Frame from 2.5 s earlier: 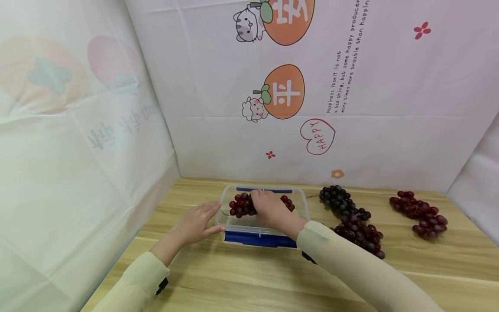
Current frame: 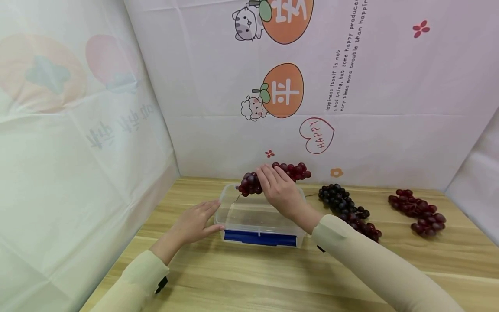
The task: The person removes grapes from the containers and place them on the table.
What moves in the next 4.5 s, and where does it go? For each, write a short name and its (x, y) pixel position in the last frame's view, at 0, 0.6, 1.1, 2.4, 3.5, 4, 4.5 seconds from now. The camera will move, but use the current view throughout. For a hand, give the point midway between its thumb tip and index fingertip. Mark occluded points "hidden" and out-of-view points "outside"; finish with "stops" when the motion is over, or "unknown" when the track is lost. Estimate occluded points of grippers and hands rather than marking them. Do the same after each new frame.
bunch of red grapes: (274, 178) (290, 172) (311, 166) (378, 169) (430, 189) (447, 200) (463, 212)
right hand: (267, 175) (283, 168) (307, 160) (379, 159) (441, 181) unknown

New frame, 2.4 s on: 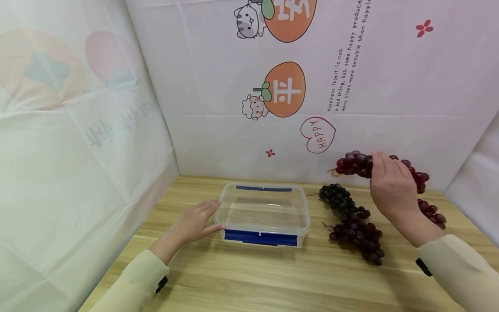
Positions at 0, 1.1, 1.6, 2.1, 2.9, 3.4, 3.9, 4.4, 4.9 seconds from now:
bunch of red grapes: (380, 169) (433, 189) (449, 201) (465, 213) (451, 230) (444, 239) (434, 245) stops
right hand: (382, 159) (444, 182) unknown

